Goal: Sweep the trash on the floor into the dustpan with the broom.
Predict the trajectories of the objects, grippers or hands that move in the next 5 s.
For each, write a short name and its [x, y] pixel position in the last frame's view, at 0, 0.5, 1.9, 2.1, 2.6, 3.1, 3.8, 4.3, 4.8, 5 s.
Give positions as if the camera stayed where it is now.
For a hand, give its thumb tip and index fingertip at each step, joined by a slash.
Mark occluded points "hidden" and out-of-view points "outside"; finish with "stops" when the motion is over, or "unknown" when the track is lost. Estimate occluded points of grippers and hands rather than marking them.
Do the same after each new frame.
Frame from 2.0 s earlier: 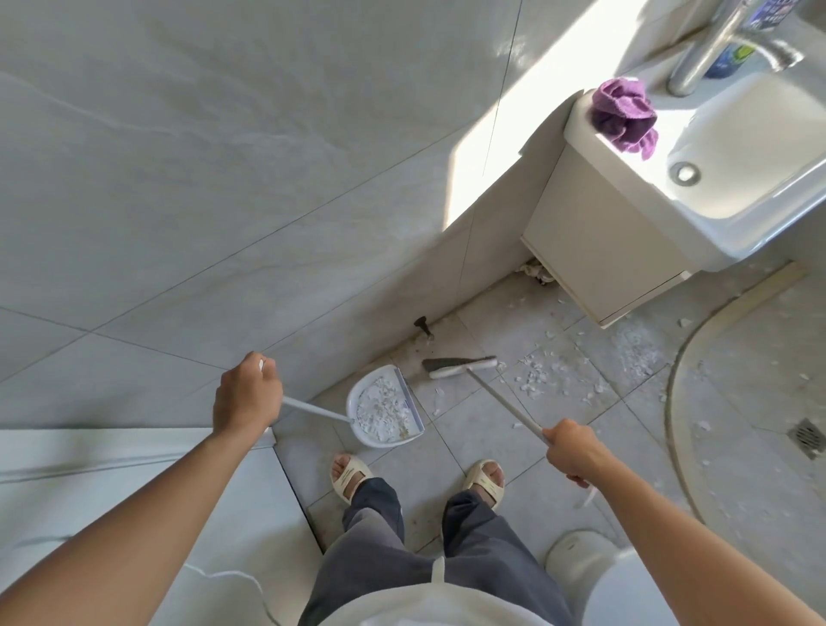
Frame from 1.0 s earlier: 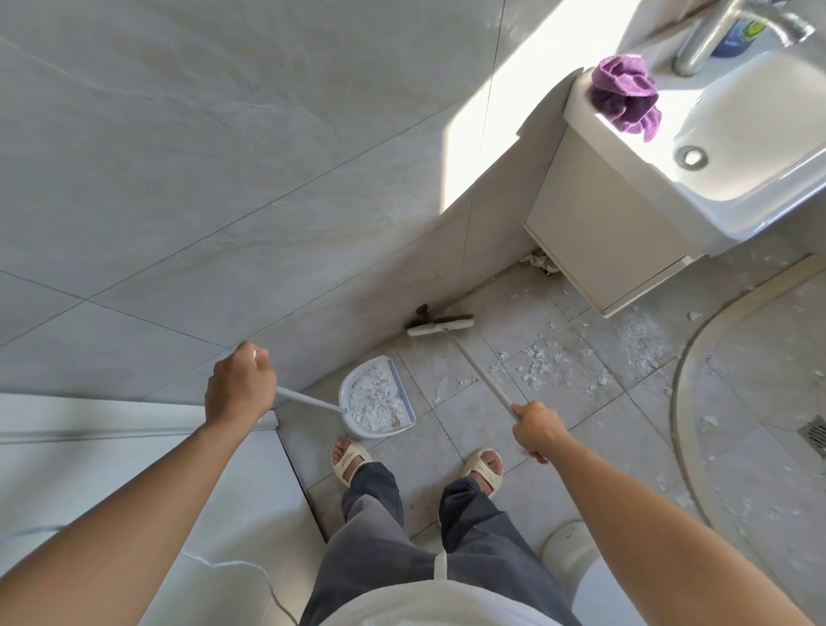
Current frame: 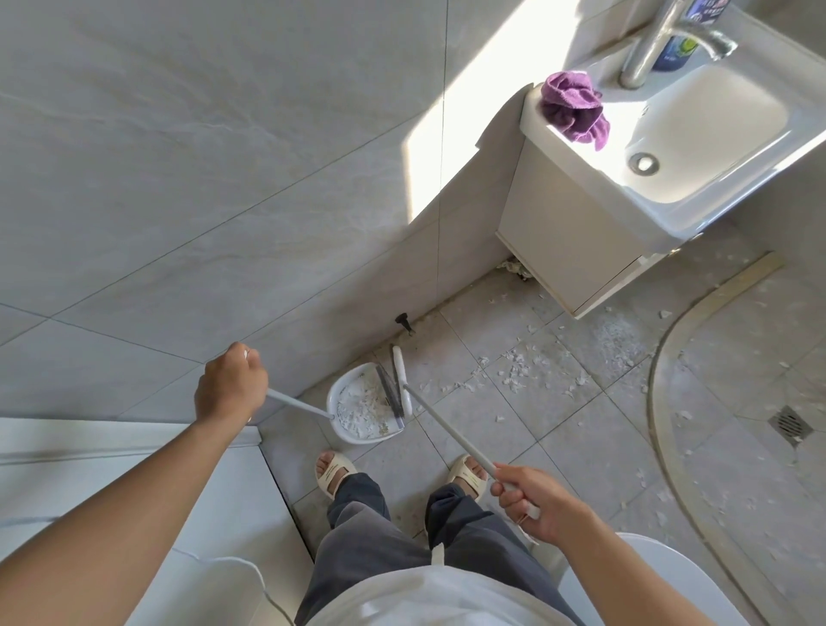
white long-handled dustpan: [361, 405] [380, 404] [492, 341] [482, 331] [475, 322] [464, 318] [428, 333] [415, 331] [420, 335] [432, 334]
white broom with gray bristles: [404, 386] [493, 389] [560, 361] [562, 352] [534, 331] [506, 333] [490, 381] [482, 356] [496, 352] [546, 342]
left hand: [245, 354]/[247, 372] [285, 341]/[284, 360] [445, 265]/[436, 275] [452, 265]/[444, 272] [458, 250]/[450, 258] [449, 247]/[443, 255] [410, 266]/[403, 275] [415, 267]/[411, 276] [423, 272]/[419, 281] [428, 267]/[422, 276]
right hand: [496, 477]/[487, 471] [578, 465]/[580, 464] [643, 489]/[629, 474] [573, 474]/[570, 460] [595, 473]/[588, 458] [570, 469]/[560, 459] [486, 469]/[478, 468] [495, 481]/[489, 475] [555, 472]/[551, 478] [590, 445]/[586, 449]

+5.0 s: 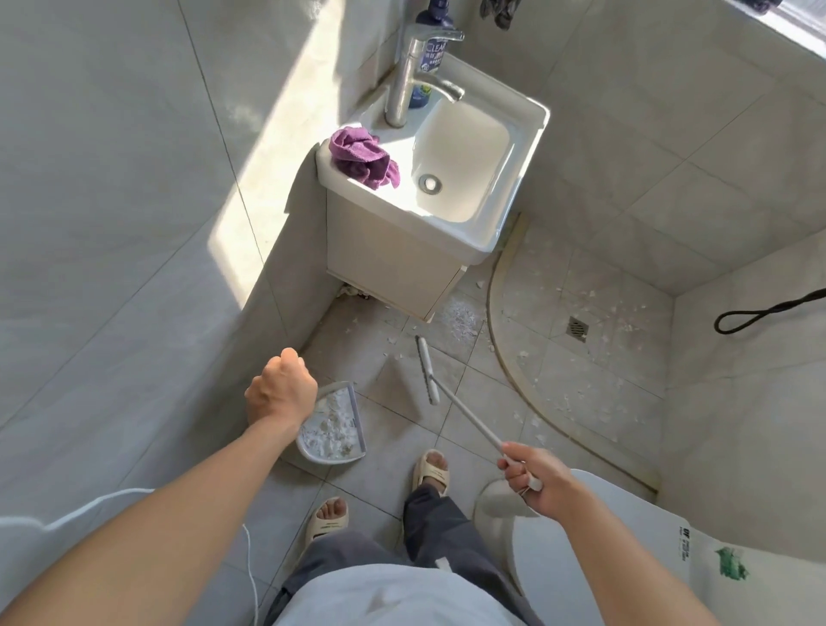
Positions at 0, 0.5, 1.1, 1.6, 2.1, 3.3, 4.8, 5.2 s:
white long-handled dustpan: [330, 426] [384, 388] [371, 397] [355, 411] [343, 425] [320, 461] [652, 370] [684, 351]
white broom with gray bristles: [431, 377] [490, 311] [408, 348] [385, 381] [395, 308] [357, 402] [730, 428] [742, 432]
left hand: [296, 361]/[291, 371] [287, 370]/[283, 386] [263, 412]/[263, 428] [260, 412]/[260, 426] [225, 473]/[233, 487] [222, 472]/[224, 481] [635, 295]/[626, 306] [689, 284]/[676, 288]
right hand: [502, 450]/[501, 455] [512, 346]/[509, 350] [510, 362]/[503, 365] [483, 383]/[474, 387] [449, 351]/[439, 349] [469, 440]/[459, 440] [701, 507]/[713, 502] [702, 488]/[706, 489]

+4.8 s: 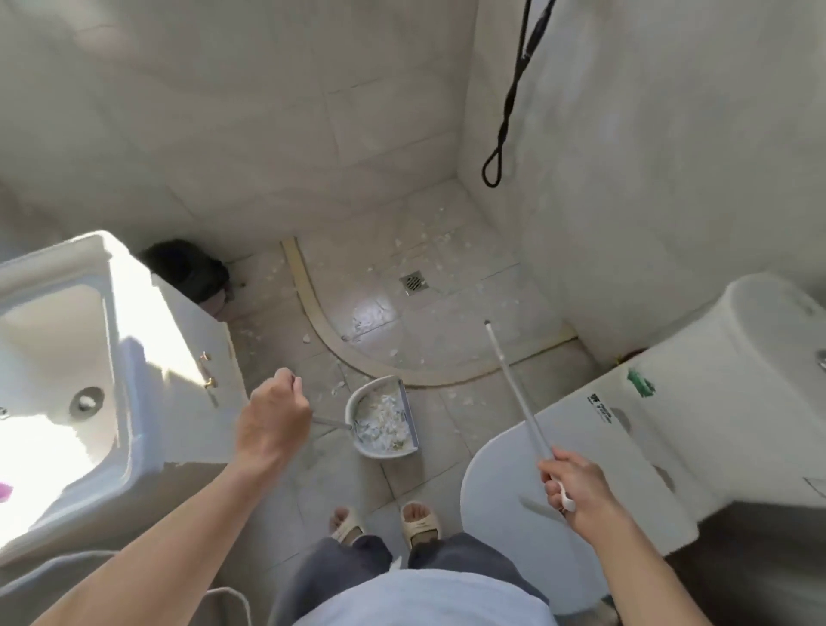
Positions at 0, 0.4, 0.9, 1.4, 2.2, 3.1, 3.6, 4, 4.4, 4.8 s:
white long-handled dustpan: [381, 419] [394, 363] [415, 337] [392, 371] [321, 431] [283, 475] [298, 470] [294, 470] [288, 475] [267, 492]
white broom with gray bristles: [503, 363] [516, 351] [564, 322] [552, 339] [455, 400] [379, 451] [416, 412] [362, 433] [339, 461] [373, 447]
left hand: [295, 377]/[297, 399] [340, 298]/[333, 315] [350, 278]/[343, 296] [300, 323]/[299, 340] [228, 392]/[231, 410] [222, 429]/[224, 444] [225, 426]/[227, 442] [225, 418]/[226, 435] [222, 421]/[223, 438] [201, 433]/[202, 451]
right hand: [538, 470]/[542, 455] [525, 452]/[531, 442] [580, 392]/[576, 385] [524, 409]/[521, 401] [463, 468]/[454, 460] [423, 496]/[418, 485] [448, 517]/[440, 495] [477, 523]/[470, 515] [431, 533]/[422, 531] [460, 536]/[460, 538]

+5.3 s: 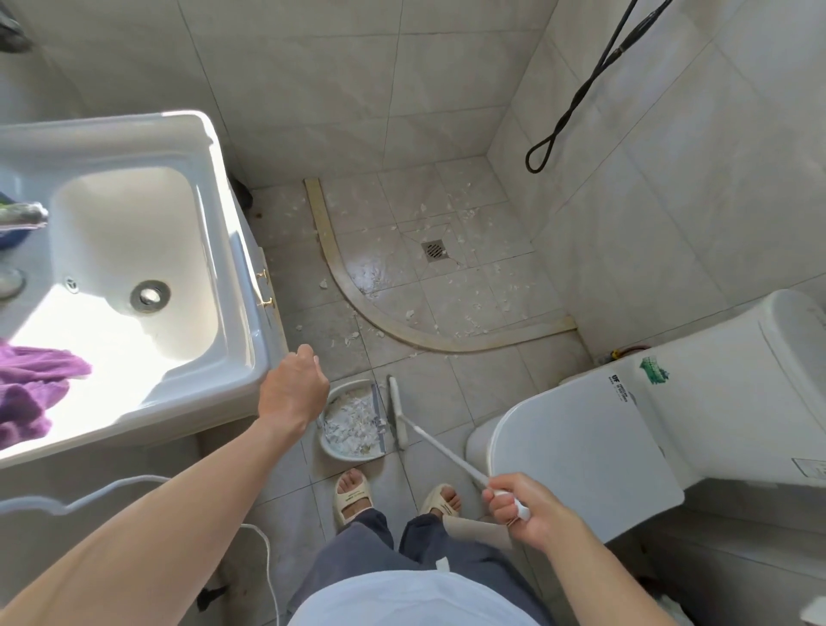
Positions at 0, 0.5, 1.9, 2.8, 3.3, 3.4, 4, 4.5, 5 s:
white long-handled dustpan: [350, 421] [347, 424] [362, 402] [372, 391] [353, 408] [346, 415] [321, 457] [309, 486] [305, 508]
white broom with gray bristles: [400, 416] [400, 394] [454, 345] [390, 362] [379, 295] [374, 304] [354, 358] [333, 411] [328, 464]
left hand: [309, 356]/[307, 371] [321, 368]/[323, 378] [275, 400]/[276, 411] [279, 389]/[282, 404] [237, 462]/[244, 472] [227, 482]/[238, 491] [204, 528]/[215, 538] [196, 533]/[201, 544] [193, 557]/[202, 568]
right hand: [491, 488]/[488, 489] [457, 491]/[449, 490] [504, 407]/[495, 406] [504, 369]/[494, 372] [444, 320]/[435, 322] [435, 340]/[429, 344] [460, 372]/[452, 375] [463, 388]/[465, 396] [456, 425]/[453, 428]

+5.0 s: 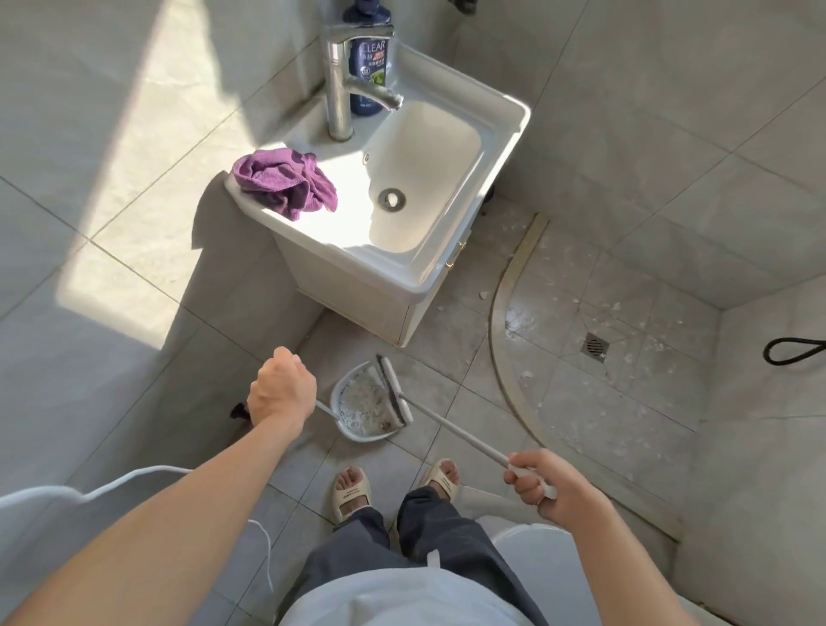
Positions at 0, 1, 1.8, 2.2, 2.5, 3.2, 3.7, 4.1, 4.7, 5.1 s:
white long-handled dustpan: [364, 403] [464, 399] [729, 443] [801, 441] [812, 420] [768, 360] [694, 379] [586, 384] [509, 380] [477, 377]
white broom with gray bristles: [399, 394] [558, 427] [726, 559] [774, 546] outside [753, 462] [705, 475] [656, 461] [589, 421] [509, 379]
left hand: [291, 357]/[287, 370] [421, 362]/[415, 377] [704, 340]/[685, 353] [796, 341]/[772, 347] [808, 327]/[780, 330] [767, 288]/[745, 294] [662, 281]/[644, 291] [558, 305]/[548, 320] [469, 313]/[459, 326] [461, 308]/[451, 317]
right hand: [512, 465]/[506, 465] [640, 563]/[632, 556] outside [728, 621]/[731, 618] [802, 589]/[789, 588] [768, 582]/[776, 585] [662, 532]/[684, 535] [673, 589]/[684, 589] [611, 542]/[605, 530] [590, 515]/[577, 510]

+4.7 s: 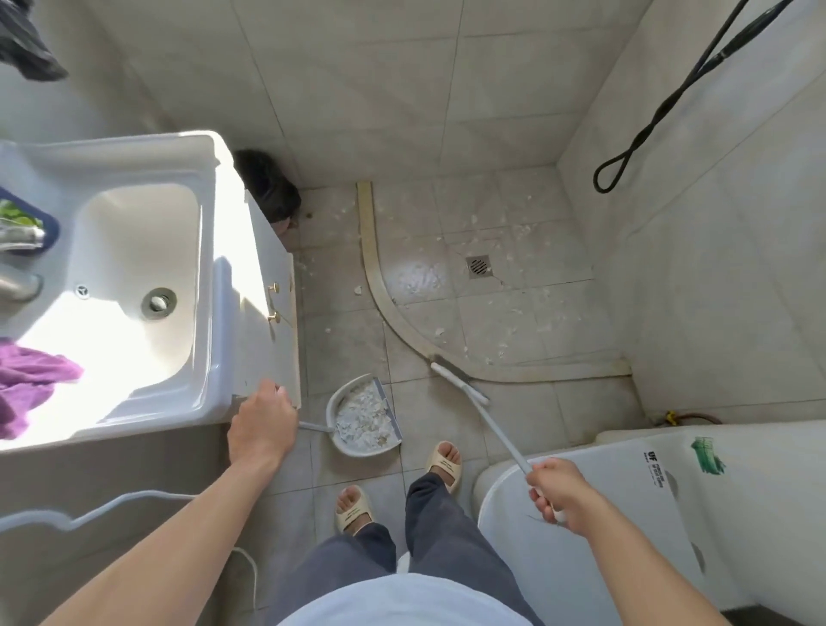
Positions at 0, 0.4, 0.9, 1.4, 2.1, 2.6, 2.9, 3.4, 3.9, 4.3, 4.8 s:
white long-handled dustpan: [361, 418] [328, 441] [297, 461] [308, 418] [345, 336] [344, 338] [339, 365] [302, 410] [321, 403] [318, 427] [304, 463]
white broom with gray bristles: [465, 386] [371, 407] [355, 426] [343, 302] [321, 262] [323, 280] [309, 262] [334, 318] [341, 290] [339, 325] [340, 398]
left hand: [276, 390]/[277, 407] [265, 391]/[266, 402] [246, 403]/[252, 412] [252, 381]/[257, 395] [277, 381]/[275, 402] [279, 382]/[278, 405] [246, 435]/[254, 444] [201, 503]/[216, 506] [209, 503]/[220, 506] [211, 494]/[224, 497] [193, 482]/[202, 489]
right hand: [536, 485]/[527, 477] [499, 485]/[491, 485] [450, 482]/[446, 488] [424, 352]/[424, 346] [359, 272]/[353, 267] [437, 274]/[426, 277] [419, 265]/[408, 267] [436, 291]/[425, 296] [425, 305]/[421, 311] [443, 314]/[439, 321] [433, 406]/[422, 413]

